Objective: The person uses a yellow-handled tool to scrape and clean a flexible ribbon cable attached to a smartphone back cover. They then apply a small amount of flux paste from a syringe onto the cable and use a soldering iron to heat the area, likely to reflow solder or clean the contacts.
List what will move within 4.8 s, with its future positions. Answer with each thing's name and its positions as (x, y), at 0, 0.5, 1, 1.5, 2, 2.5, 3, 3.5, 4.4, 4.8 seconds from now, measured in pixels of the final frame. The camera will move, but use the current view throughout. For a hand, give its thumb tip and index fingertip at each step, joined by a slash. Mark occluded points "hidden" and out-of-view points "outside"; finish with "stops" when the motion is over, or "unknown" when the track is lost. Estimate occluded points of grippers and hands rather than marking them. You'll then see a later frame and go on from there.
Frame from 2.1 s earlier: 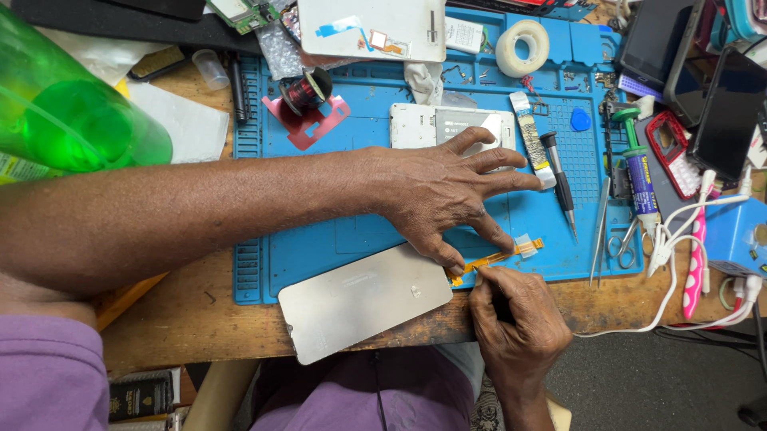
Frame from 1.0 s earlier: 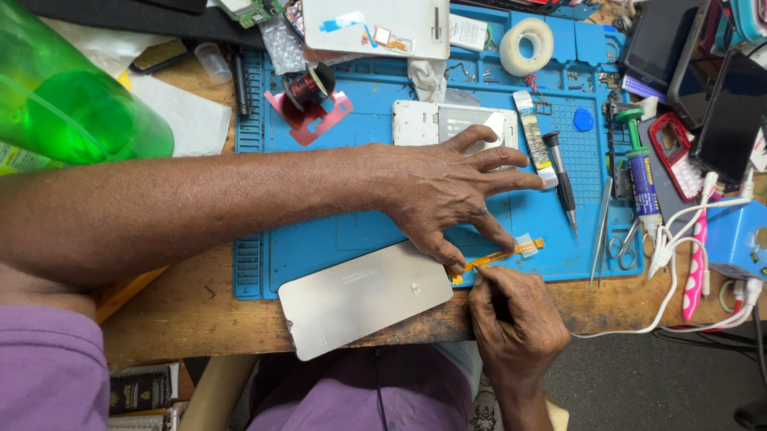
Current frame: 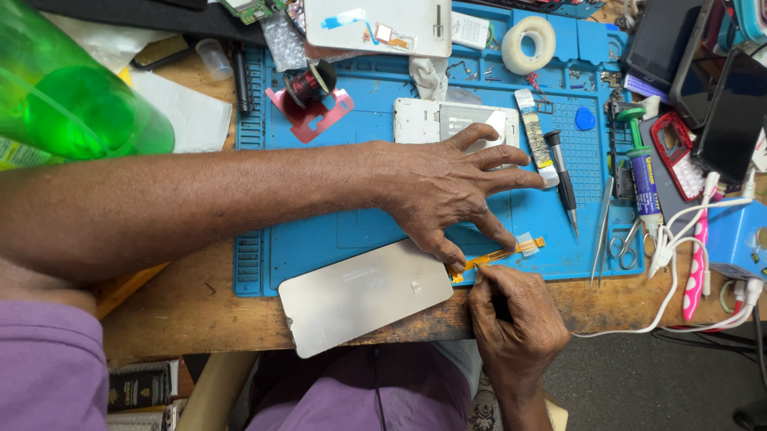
small scalpel blade: (477, 269) (489, 267) (479, 269) (478, 268) (499, 273) (479, 270) stops
right hand: (480, 275)/(489, 264) (489, 274)/(498, 263) (481, 274)/(491, 263) (482, 275)/(490, 264) (508, 276)/(513, 265) (483, 276)/(490, 266) stops

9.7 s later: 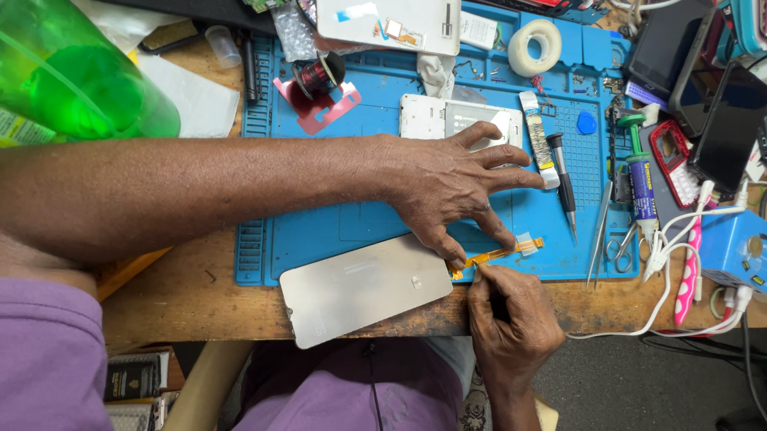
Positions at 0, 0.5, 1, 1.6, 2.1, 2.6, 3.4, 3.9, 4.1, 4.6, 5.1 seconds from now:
small scalpel blade: (476, 266) (477, 266) (477, 264) (561, 247) stops
flux paste syringe with green plunger: (642, 187) (642, 187) (642, 187) (642, 187) (642, 187) (653, 172) (572, 275) (557, 270) stops
right hand: (479, 273)/(489, 263) (478, 272)/(489, 262) (482, 272)/(491, 262) (602, 231)/(616, 212) (608, 186)/(636, 148) (652, 177)/(682, 144) (583, 286)/(706, 310) (566, 280)/(672, 297) (565, 277)/(672, 293) (567, 277)/(673, 294) (564, 272)/(669, 287)

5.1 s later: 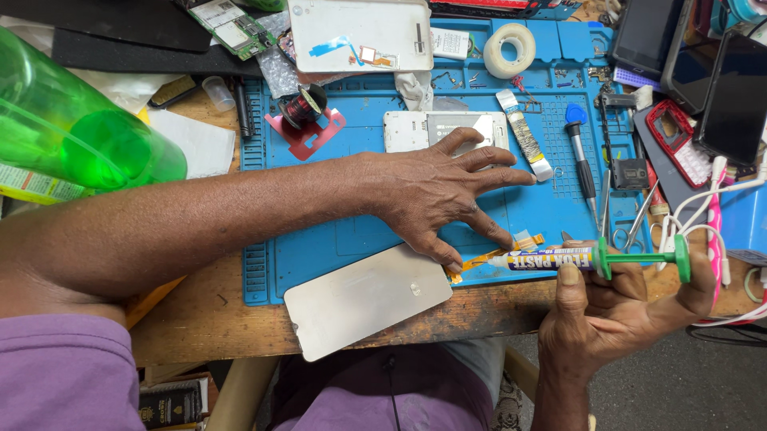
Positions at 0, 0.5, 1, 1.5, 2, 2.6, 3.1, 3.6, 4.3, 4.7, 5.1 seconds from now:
flux paste syringe with green plunger: (558, 257) (660, 240) (653, 135) stops
silver phone panel with orange ribbon cable: (368, 300) (374, 294) (420, 275) (426, 268) (433, 261) (415, 270) (448, 264) (429, 270) (392, 289) (393, 285) (378, 297)
left hand: (449, 275)/(504, 254) (456, 264)/(513, 246) (477, 268)/(543, 247) (503, 259)/(570, 264) (481, 275)/(535, 249) (464, 276)/(524, 255) (480, 269)/(538, 243) (483, 266)/(537, 241) (484, 272)/(539, 248) (474, 268)/(530, 244) (467, 268)/(525, 246)
right hand: (571, 263)/(685, 266) (667, 245)/outside outside outside outside outside outside outside outside outside outside

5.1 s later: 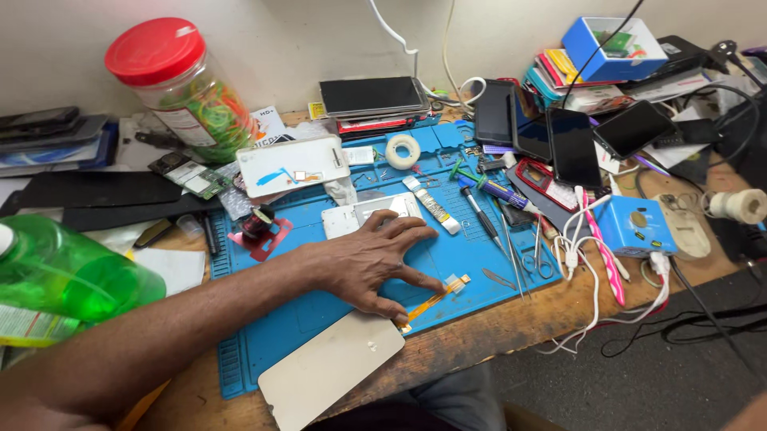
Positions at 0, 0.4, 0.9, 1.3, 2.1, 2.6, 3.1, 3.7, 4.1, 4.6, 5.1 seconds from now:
yellow-handled soldering iron: (708, 244) (612, 268) (557, 264) (584, 254) (577, 204) (555, 196) (601, 296) (639, 297) (629, 293) (599, 280) (568, 283)
flat metal strip with label: (431, 205) (431, 205) (437, 226) (453, 201) (475, 234) (465, 226) (447, 221) (427, 216) stops
silver phone panel with orange ribbon cable: (332, 368) (330, 376) (334, 384) (334, 384) (334, 384) (334, 384) (334, 384) (342, 382) (333, 376) (342, 375) (341, 381)
left hand: (399, 324)/(438, 296) (406, 328)/(440, 299) (425, 231)/(448, 220) (469, 207)/(472, 199) (485, 236)/(480, 224) (477, 233)/(467, 218) (440, 235)/(438, 223) (405, 313)/(414, 295) (400, 325)/(414, 298) (405, 319)/(427, 295) (405, 316)/(431, 294)
right hand: (737, 220)/outside (608, 284)/(618, 273) (530, 276)/(531, 270) (514, 274)/(547, 257) (508, 234)/(555, 200) (489, 231)/(538, 204) (615, 334)/(604, 292) (658, 299)/(652, 299) (652, 286)/(632, 292) (620, 275)/(603, 276) (582, 279)/(567, 277)

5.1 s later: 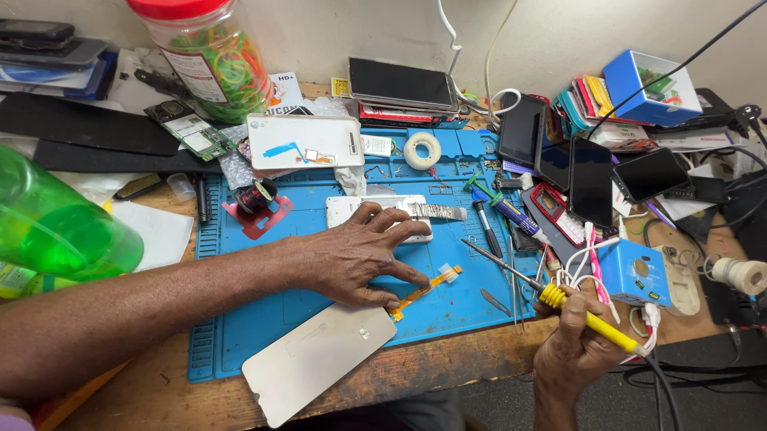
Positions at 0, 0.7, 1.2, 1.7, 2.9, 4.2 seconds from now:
yellow-handled soldering iron: (563, 302) (576, 306) (535, 335) (515, 327) (506, 331) (497, 331)
left hand: (394, 305)/(424, 289) (386, 306)/(421, 291) (383, 313)/(417, 286) (379, 309)/(416, 289) stops
right hand: (578, 300)/(561, 295) (600, 304)/(583, 305) (556, 333)/(547, 330) (528, 319)/(525, 316) (518, 324)/(518, 318) (506, 322)/(508, 323)

